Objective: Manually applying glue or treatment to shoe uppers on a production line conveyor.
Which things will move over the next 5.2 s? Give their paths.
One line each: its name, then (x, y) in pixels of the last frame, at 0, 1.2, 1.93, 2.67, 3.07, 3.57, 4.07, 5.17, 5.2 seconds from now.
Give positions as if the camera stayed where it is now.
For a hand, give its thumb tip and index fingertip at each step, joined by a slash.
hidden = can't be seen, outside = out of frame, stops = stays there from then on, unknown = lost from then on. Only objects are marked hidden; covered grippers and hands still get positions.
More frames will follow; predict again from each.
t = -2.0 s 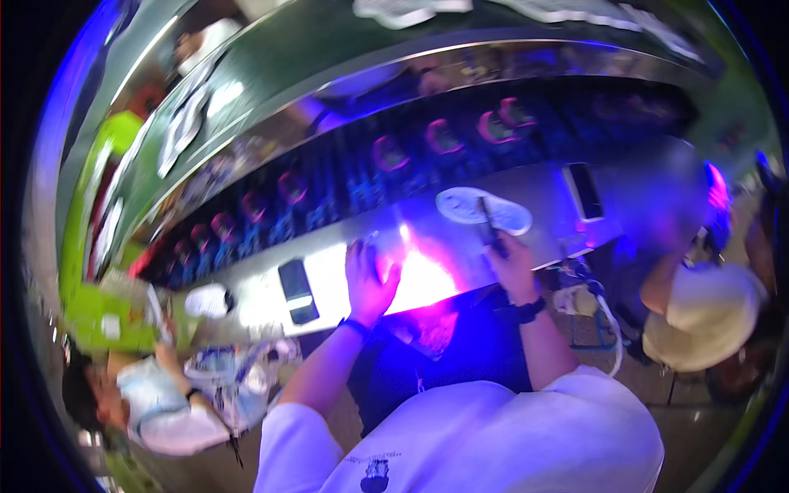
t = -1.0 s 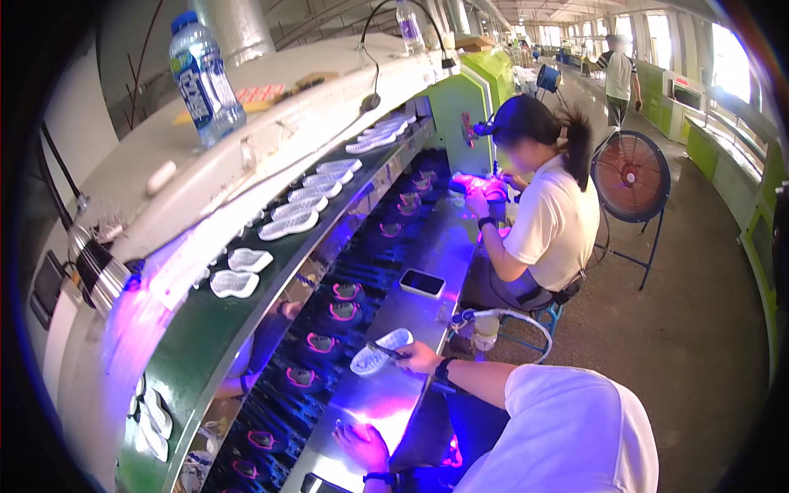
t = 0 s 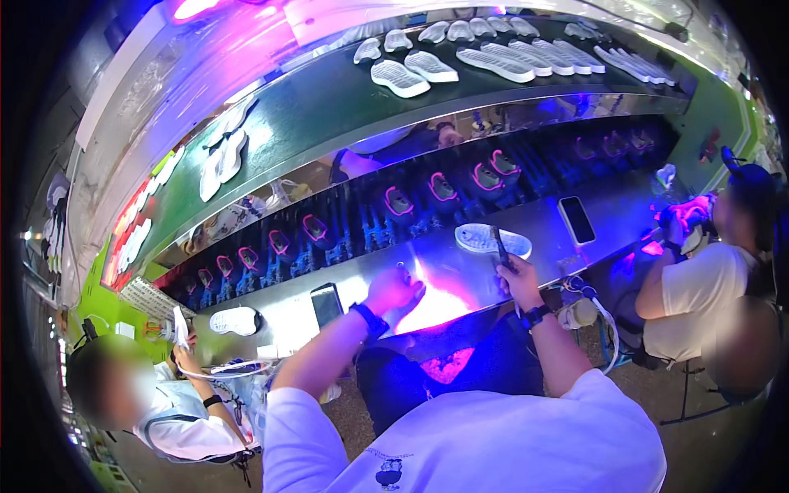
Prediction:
black-handled glue brush: (502, 249) (512, 256) (515, 251) (515, 288) (474, 291) (489, 326) (493, 328) (524, 314) (523, 309)
dark shoe upper with pink laces: (399, 207) hidden (425, 252) (436, 316) (430, 326) (429, 323) (435, 322) (470, 290) (469, 287)
left hand: (418, 286)/(405, 280) (378, 185)/(366, 180) (427, 251)/(408, 220) (454, 324)/(432, 290) (461, 361)/(442, 331) (454, 358)/(447, 332) (458, 356)/(451, 326) (497, 305)/(469, 271) (497, 302)/(470, 269)
right hand: (498, 269)/(498, 264) (508, 276)/(509, 263) (514, 269)/(513, 258) (518, 298)/(515, 282) (482, 299)/(476, 286) (494, 331)/(488, 318) (497, 334)/(490, 324) (527, 328)/(524, 309) (529, 323)/(527, 302)

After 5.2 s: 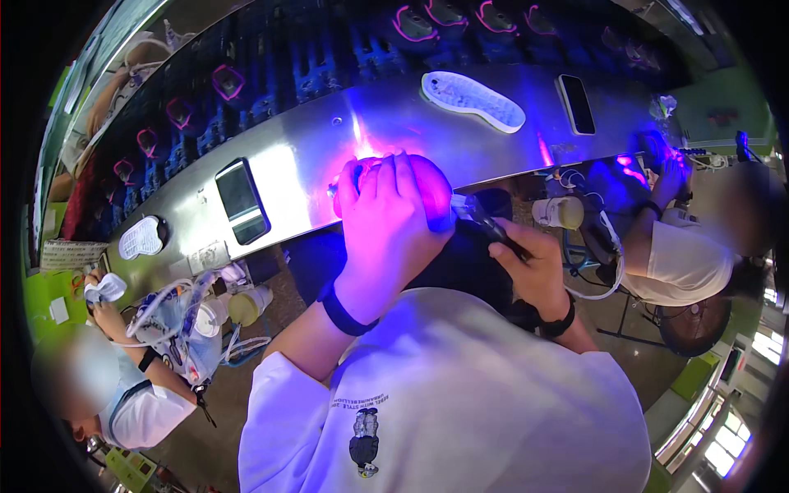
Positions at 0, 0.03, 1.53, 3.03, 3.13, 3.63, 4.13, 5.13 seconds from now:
black-handled glue brush: (488, 226) (488, 220) (501, 198) (458, 182) (466, 206) (489, 194) (494, 192) (485, 167)
dark shoe upper with pink laces: (407, 194) (406, 189) (391, 192) (400, 207) (399, 206) (407, 176) (395, 182) (392, 181)
left hand: (448, 209)/(406, 155) (449, 204)/(407, 151) (357, 226)/(368, 153) (405, 226)/(398, 191) (400, 217)/(393, 190) (408, 180)/(401, 162) (378, 163)/(381, 161) (362, 155)/(384, 164)
right hand: (490, 248)/(489, 219) (494, 241)/(494, 211) (519, 226)/(512, 187) (464, 199)/(456, 176) (474, 216)/(463, 193) (499, 208)/(490, 185) (505, 210)/(495, 184) (508, 184)/(494, 153)

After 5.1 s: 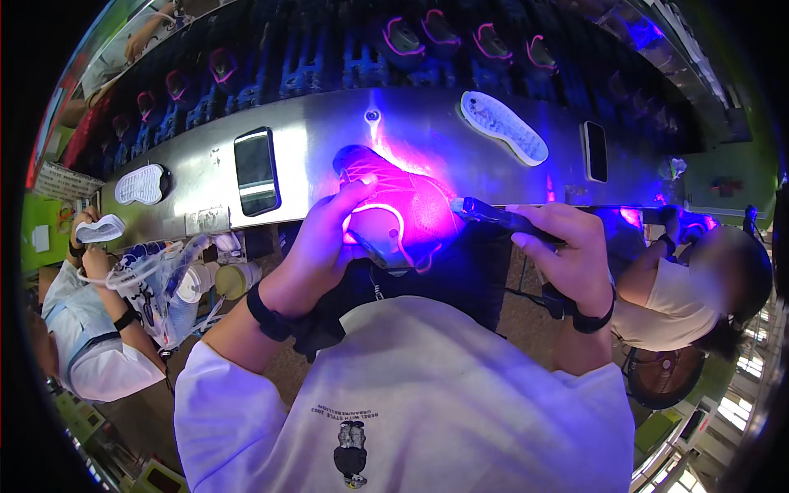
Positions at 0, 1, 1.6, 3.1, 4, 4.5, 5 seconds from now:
black-handled glue brush: (498, 218) (480, 208) (488, 188) (529, 180) (569, 203) (479, 205) (476, 218)
dark shoe upper with pink laces: (397, 210) (356, 243) (351, 222) (334, 51) (335, 43) stops
dark shoe upper with pink laces: (404, 41) (404, 41) (404, 41) (404, 41) (490, 211) (464, 246) (437, 237)
left hand: (371, 178)/(392, 184) (354, 211)/(431, 241) (352, 162)/(393, 156) (359, 19)/(346, 2) (439, 204)/(460, 186) (442, 263)/(429, 218) (438, 272)/(432, 236)
right hand: (517, 241)/(513, 206) (496, 222)/(486, 188) (486, 209)/(486, 186) (523, 200)/(526, 182) (561, 226)/(568, 191) (488, 218)/(486, 194) (478, 231)/(474, 209)

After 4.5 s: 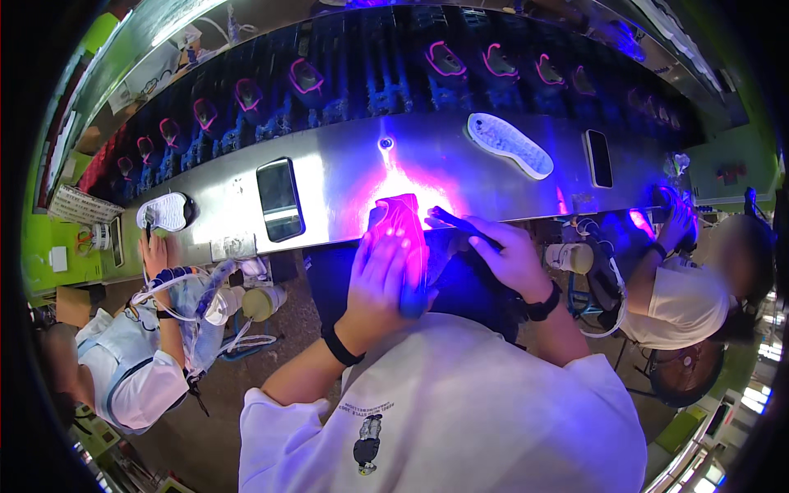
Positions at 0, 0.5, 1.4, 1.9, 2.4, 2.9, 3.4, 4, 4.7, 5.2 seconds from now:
black-handled glue brush: (462, 227) (462, 242) (485, 270) (502, 284) (530, 253) (503, 206) (503, 196) (508, 236) (508, 259) (512, 240)
dark shoe upper with pink laces: (401, 251) (408, 257) (414, 251) (428, 237) (456, 215) (440, 187) (440, 228) (449, 249) (425, 240) (425, 246)
left hand: (429, 290)/(408, 244) (427, 300)/(415, 263) (435, 291)/(435, 249) (467, 267)/(464, 215) (490, 226)/(476, 178) (433, 211)/(429, 147) (457, 276)/(454, 200) (474, 238)/(461, 219) (430, 223)/(427, 211) (407, 213)/(425, 220)
right hand: (473, 240)/(468, 215) (466, 255)/(460, 233) (488, 285)/(480, 262) (505, 301)/(497, 278) (533, 272)/(537, 242) (505, 220)/(499, 200) (510, 217)/(505, 188) (513, 254)/(509, 229) (517, 276)/(506, 252) (523, 257)/(517, 229)

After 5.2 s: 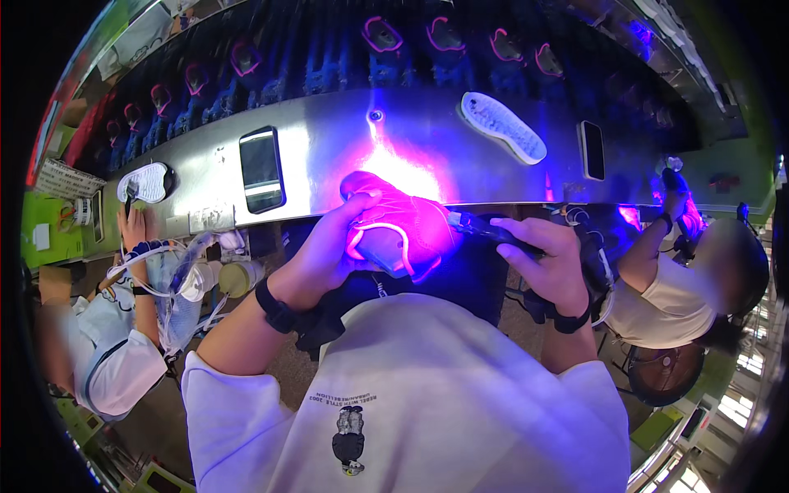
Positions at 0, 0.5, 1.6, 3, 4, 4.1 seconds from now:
black-handled glue brush: (489, 232) (507, 195) (528, 209) (478, 200) (529, 172) (529, 172)
dark shoe upper with pink laces: (397, 227) (423, 205) (414, 190) (402, 155) (331, 41) (331, 41)
dark shoe upper with pink laces: (382, 38) (382, 38) (382, 38) (382, 38) (353, 55) (351, 56)
left hand: (373, 195)/(395, 202) (390, 194)/(436, 223) (385, 228)/(393, 160) (396, 164)/(386, 112) (353, 28)/(344, 25) (349, 26)/(340, 22)
right hand: (500, 252)/(496, 220) (520, 215)/(514, 181) (536, 235)/(538, 191) (479, 219)/(478, 192) (524, 195)/(525, 172) (525, 196)/(526, 173)

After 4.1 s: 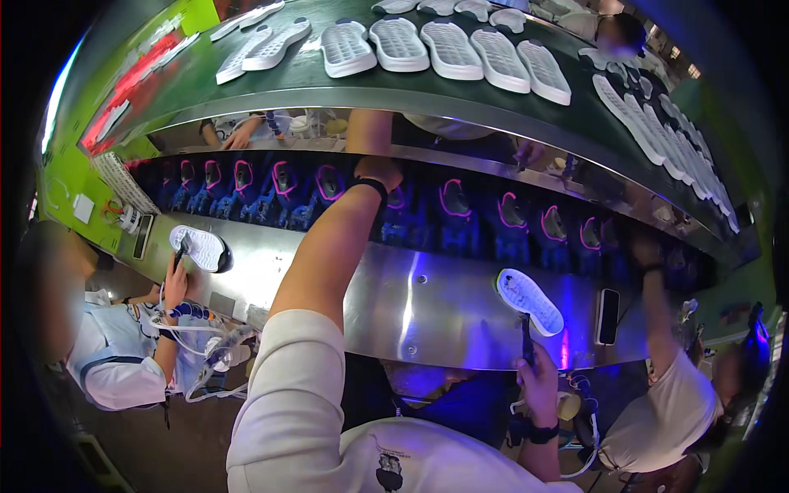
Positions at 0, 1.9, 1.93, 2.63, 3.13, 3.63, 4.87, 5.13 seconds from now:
black-handled glue brush: (528, 341) (474, 363) (475, 367) (480, 396) (498, 409) (519, 413) (533, 355) (535, 375)
dark shoe upper with pink laces: (393, 201) (426, 382) (426, 381) (432, 382) (454, 388) (491, 383) (488, 377) (489, 390)
left hand: (397, 170)/(389, 162) (432, 417)/(437, 391) (431, 417)/(437, 391) (432, 414)/(445, 392) (465, 414)/(471, 379) (501, 394)/(505, 358) (471, 414)/(488, 354) (482, 417)/(486, 370)
right hand: (520, 363)/(525, 341) (476, 377)/(476, 355) (476, 381)/(475, 359) (483, 408)/(479, 387) (499, 422)/(496, 398) (513, 430)/(518, 404) (535, 375)/(535, 347) (534, 390)/(536, 364)

